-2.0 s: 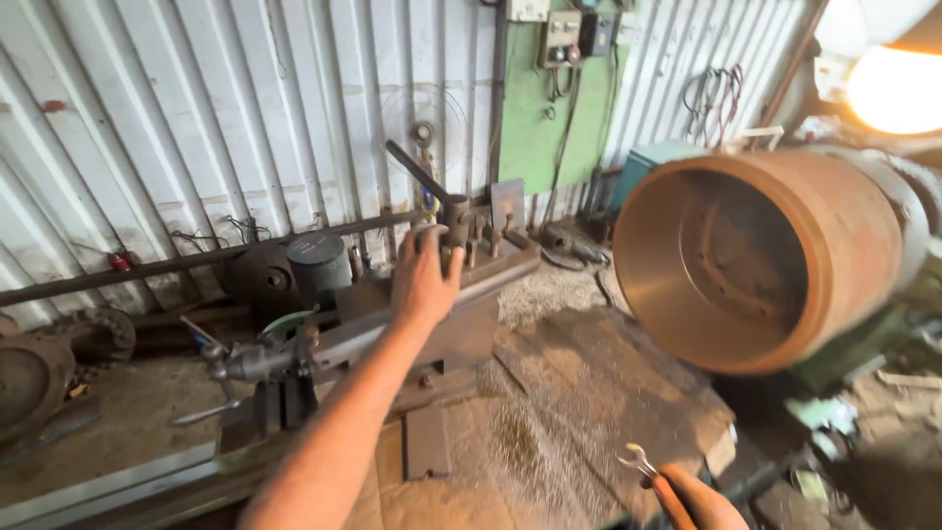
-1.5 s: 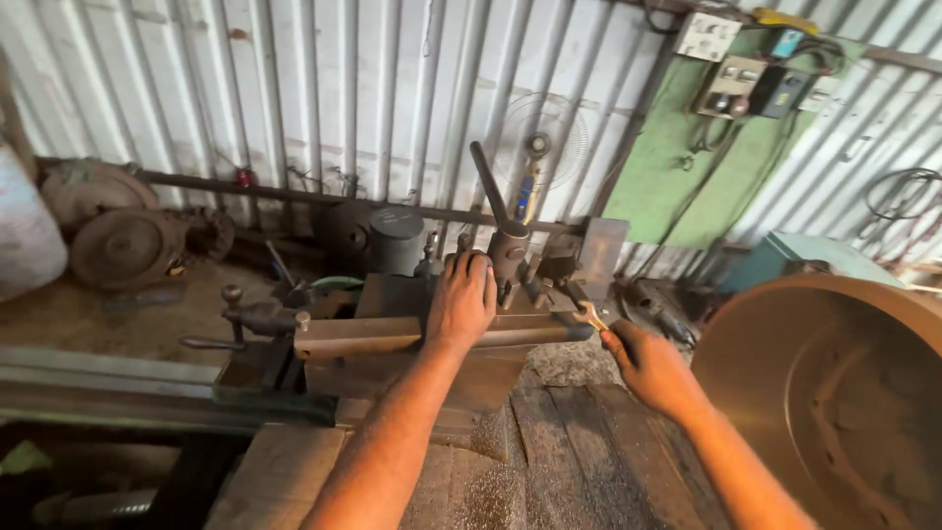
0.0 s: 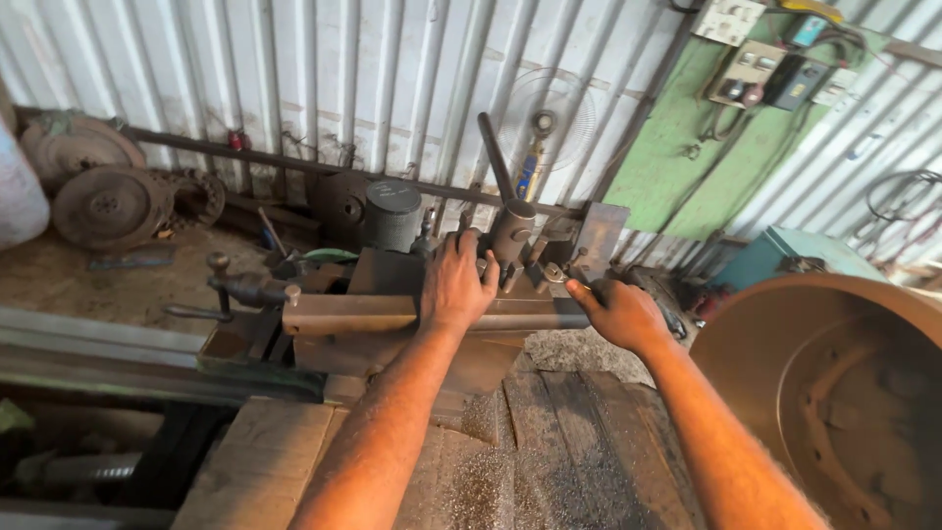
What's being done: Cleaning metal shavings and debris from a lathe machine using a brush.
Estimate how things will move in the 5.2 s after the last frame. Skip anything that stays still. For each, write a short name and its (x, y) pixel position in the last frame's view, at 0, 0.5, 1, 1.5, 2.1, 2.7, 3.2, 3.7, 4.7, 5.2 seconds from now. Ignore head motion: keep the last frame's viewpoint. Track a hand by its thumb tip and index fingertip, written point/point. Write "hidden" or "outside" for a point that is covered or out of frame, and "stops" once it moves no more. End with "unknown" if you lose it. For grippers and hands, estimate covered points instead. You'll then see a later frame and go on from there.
small open-ended metal wrench: (559, 277) (566, 278) (582, 322) (549, 280) (542, 262) (547, 260) (544, 244) (544, 243) (550, 258) (550, 256)
left hand: (491, 253)/(477, 235) (490, 271)/(477, 250) (462, 283)/(451, 259) (461, 269)/(455, 252) (463, 260)/(453, 239) (469, 258)/(458, 236) (462, 248)/(449, 225) (467, 250)/(455, 227) (472, 258)/(462, 236) (477, 253)/(460, 229)
right hand: (571, 288)/(598, 307) (566, 293)/(598, 308) (582, 337)/(598, 336) (557, 286)/(559, 282) (546, 271)/(554, 269) (542, 267)/(553, 265) (534, 256)/(548, 242) (538, 256)/(557, 250) (539, 265)/(567, 266) (543, 262)/(571, 264)

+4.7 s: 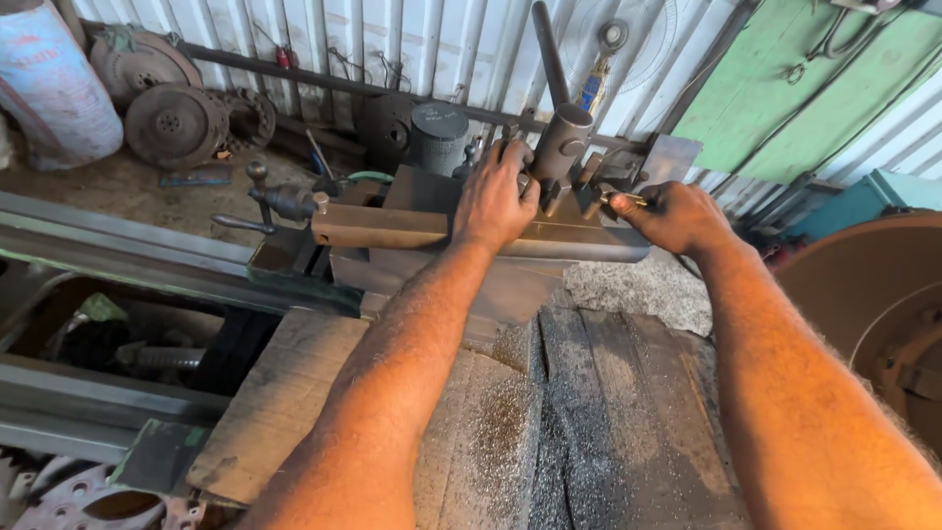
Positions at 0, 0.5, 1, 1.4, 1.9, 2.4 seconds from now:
small open-ended metal wrench: (624, 197) (624, 195) (629, 219) (635, 216) (637, 216) (627, 455)
left hand: (533, 184)/(525, 156) (539, 178)/(524, 148) (538, 198)/(531, 172) (538, 195)/(529, 170) (540, 209)/(529, 178) (548, 230)/(537, 203)
right hand: (610, 203)/(642, 212) (616, 199)/(648, 209) (616, 228)/(651, 238) (617, 221)/(652, 229) (621, 233)/(660, 240) (632, 475)/(649, 465)

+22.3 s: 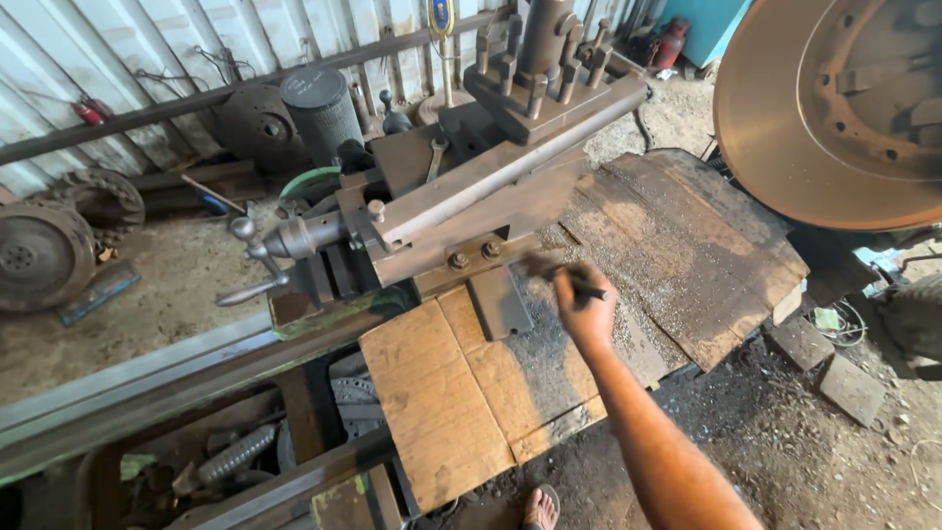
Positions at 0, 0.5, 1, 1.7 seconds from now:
paintbrush with dark handle: (561, 277) (607, 314) (634, 323) (692, 343)
right hand: (561, 273)/(563, 272) (596, 322)/(599, 315) (636, 328)/(638, 320) (696, 347)/(689, 340)

